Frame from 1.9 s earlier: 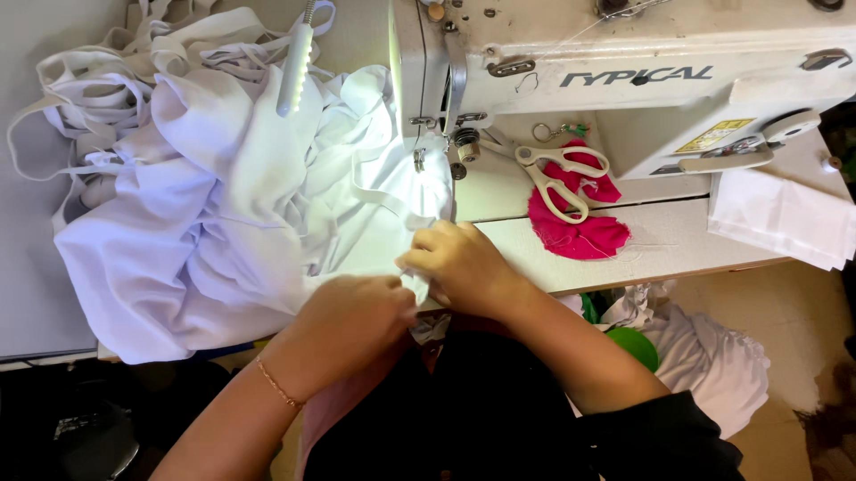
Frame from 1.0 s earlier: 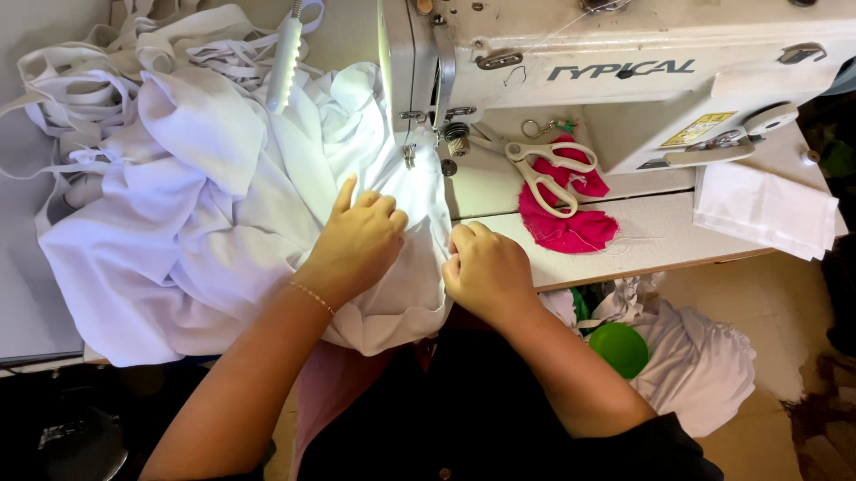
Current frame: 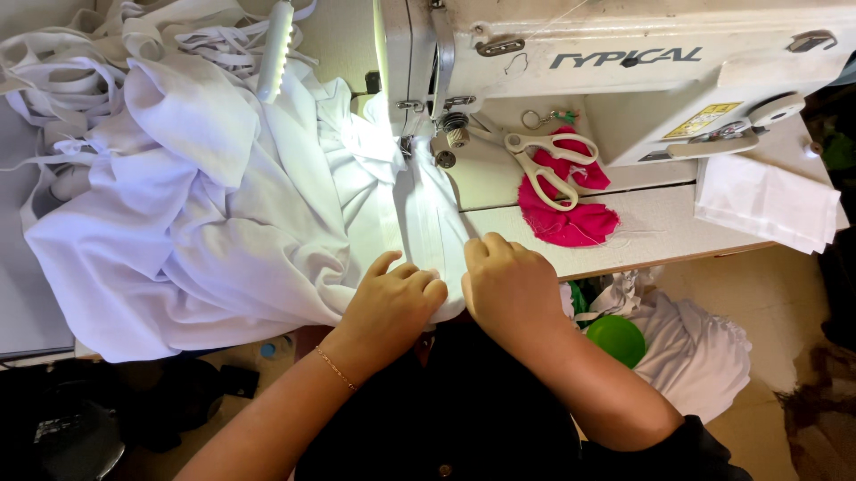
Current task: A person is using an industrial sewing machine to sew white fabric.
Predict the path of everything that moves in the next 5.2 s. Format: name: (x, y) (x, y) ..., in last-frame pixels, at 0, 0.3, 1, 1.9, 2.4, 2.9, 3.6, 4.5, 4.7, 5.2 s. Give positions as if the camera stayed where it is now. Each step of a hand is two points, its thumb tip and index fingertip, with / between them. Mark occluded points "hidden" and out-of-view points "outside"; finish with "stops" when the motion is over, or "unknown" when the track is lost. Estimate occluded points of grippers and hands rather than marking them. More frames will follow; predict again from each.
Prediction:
left hand: (435, 292)/(429, 295) (448, 303)/(441, 309) (430, 283)/(425, 261) (430, 302)/(431, 275) (384, 232)/(355, 201) (414, 271)/(427, 242) (402, 225)/(417, 194) (385, 263)/(377, 248) (325, 239)/(322, 222) (355, 243)/(349, 231)
right hand: (481, 267)/(482, 269) (452, 274)/(452, 276) (447, 249)/(453, 239) (450, 269)/(440, 254) (450, 283)/(427, 260) (446, 286)/(426, 262) (436, 238)/(418, 216) (408, 265)/(402, 242) (468, 273)/(473, 268) (435, 291)/(447, 280)

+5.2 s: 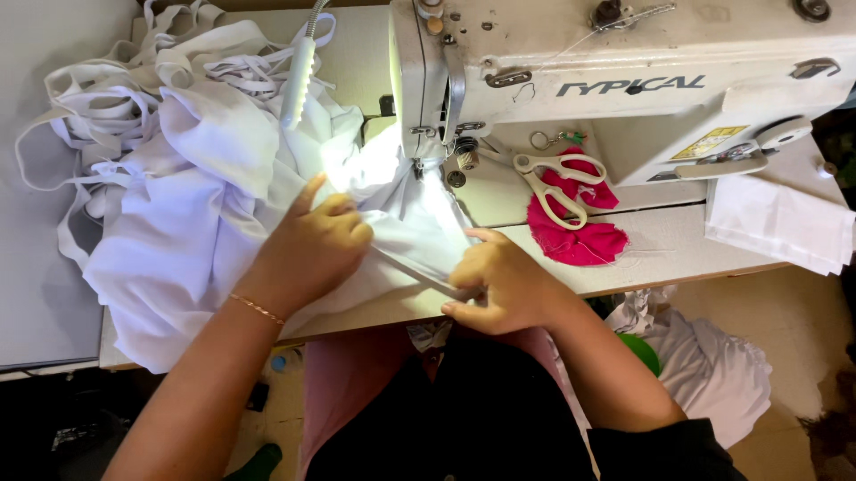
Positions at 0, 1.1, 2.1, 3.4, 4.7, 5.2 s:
white fabric garment: (261, 220) (260, 228) (263, 234) stops
left hand: (367, 260)/(361, 249) (345, 202)/(322, 154) (361, 286)/(336, 277) (474, 309)/(471, 308) (438, 302)/(433, 279) (436, 311)/(437, 284)
right hand: (445, 308)/(457, 296) (401, 290)/(405, 238) (411, 405)/(420, 389) (489, 298)/(487, 300) (444, 239)/(452, 235) (454, 302)/(456, 278)

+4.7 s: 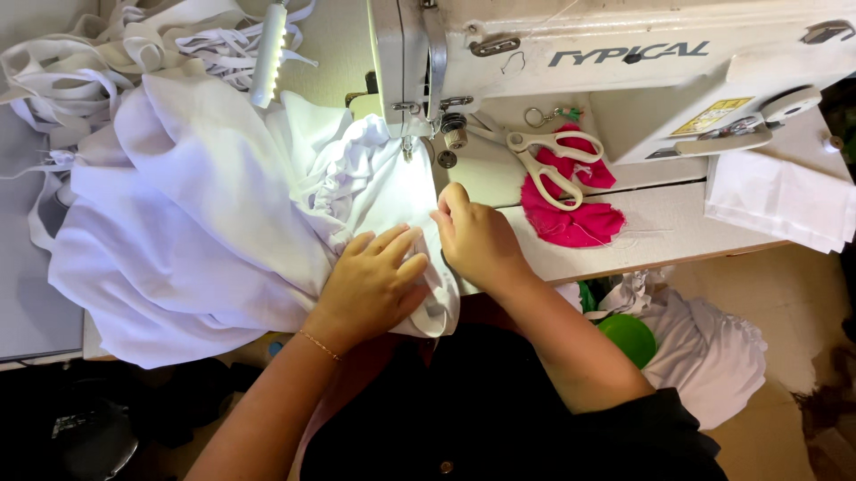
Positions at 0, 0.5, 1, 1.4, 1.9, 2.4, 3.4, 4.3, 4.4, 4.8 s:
white fabric garment: (243, 224) (243, 221) (239, 219) (244, 220) (243, 220) (245, 216) (240, 205) (250, 208) (253, 212) (254, 224)
left hand: (431, 287)/(426, 263) (428, 295)/(429, 268) (426, 305)/(437, 284) (424, 310)/(433, 287) (422, 315)/(429, 276) (419, 276)/(426, 234) (401, 260)/(380, 238) (327, 246)/(334, 233) (325, 262)/(326, 251) (406, 312)/(388, 295)
right hand: (437, 222)/(445, 217) (447, 286)/(448, 262) (459, 291)/(440, 281) (465, 298)/(450, 287) (450, 341)/(436, 284) (441, 320)/(429, 244) (432, 248)/(432, 202) (483, 274)/(488, 268) (477, 280)/(476, 276) (444, 249)/(464, 232)

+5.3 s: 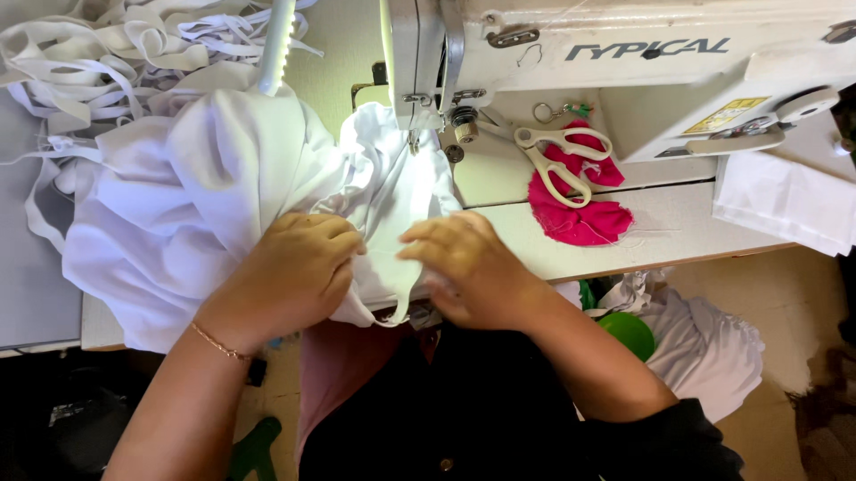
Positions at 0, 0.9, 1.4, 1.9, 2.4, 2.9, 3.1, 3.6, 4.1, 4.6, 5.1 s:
white fabric garment: (251, 214) (250, 231) (256, 213) (275, 199) (260, 217) (254, 217) (254, 214) (256, 214) (252, 214) stops
white elastic band: (408, 274) (405, 209) (465, 248) (465, 248) (465, 248) hidden hidden hidden hidden hidden hidden
left hand: (357, 265)/(351, 262) (254, 233)/(254, 211) (340, 260)/(318, 211) (185, 220)/(209, 192) (385, 287)/(343, 295) (461, 290)/(413, 244) (459, 302)/(438, 241) (442, 309)/(446, 296) (436, 319)/(442, 330) (420, 284)/(426, 265) (418, 294)/(433, 273)
right hand: (428, 274)/(417, 246) (499, 201)/(488, 208) (392, 259)/(399, 215) (440, 359)/(454, 360) (452, 379)/(456, 368) (440, 258)/(458, 232) (472, 249)/(474, 243) (462, 273)/(469, 282) (449, 280)/(456, 288) (448, 292)/(453, 277) (452, 285)/(454, 284)

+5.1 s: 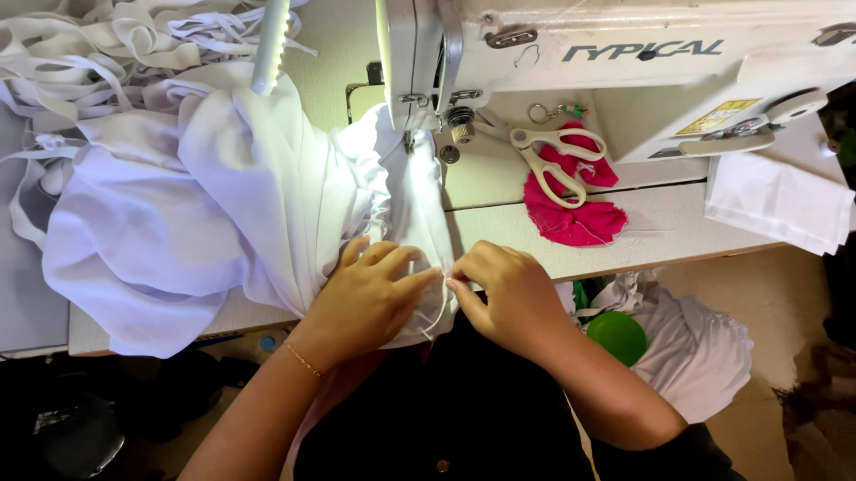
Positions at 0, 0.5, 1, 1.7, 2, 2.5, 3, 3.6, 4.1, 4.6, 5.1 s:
white fabric garment: (243, 211) (240, 209) (243, 208) (244, 209) (241, 204) (239, 197) stops
left hand: (416, 294)/(431, 272) (406, 286)/(426, 263) (413, 302)/(432, 282) (416, 303)/(436, 268) (412, 274)/(428, 240) (406, 247)/(422, 219) (408, 238)/(415, 210) (410, 242)/(419, 207) (404, 245)/(409, 218) (415, 244)/(424, 216) (407, 246)/(411, 210)
right hand: (450, 285)/(453, 284) (428, 301)/(429, 300) (445, 299)/(438, 274) (439, 309)/(434, 260) (434, 278)/(429, 232) (433, 246)/(428, 208) (461, 139)/(458, 132) (429, 128)/(447, 120) (427, 181)/(430, 168) (445, 183)/(454, 168) (426, 153)/(431, 159)

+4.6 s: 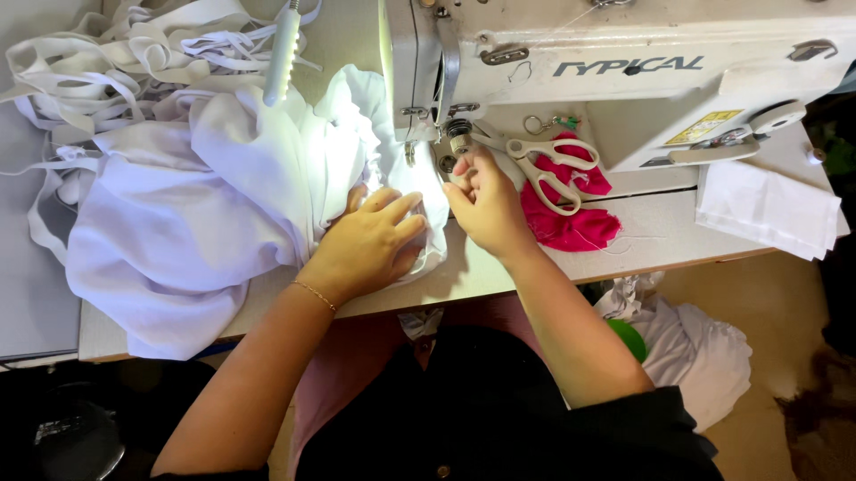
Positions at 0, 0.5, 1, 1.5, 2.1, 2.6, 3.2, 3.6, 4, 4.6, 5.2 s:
white elastic band: hidden hidden hidden hidden hidden hidden hidden (419, 246) (436, 205) (453, 192) (443, 183)
left hand: (416, 252)/(424, 225) (408, 254)/(411, 219) (411, 254)/(414, 221) (411, 263)/(417, 234) (412, 240)/(419, 211) (411, 222)/(416, 191) (402, 257)/(391, 259) (394, 273)/(378, 265) (288, 229)/(275, 209) (236, 207)/(211, 206) (277, 166)/(242, 188)
right hand: (444, 193)/(453, 179) (426, 165)/(431, 170) (431, 163)/(440, 161) (459, 250)/(432, 233) (451, 230)/(436, 218) (450, 219)/(432, 197) (445, 228)/(443, 192) (435, 272)/(421, 247) (494, 209)/(496, 217) (544, 179)/(540, 200) (349, 274)/(379, 239)

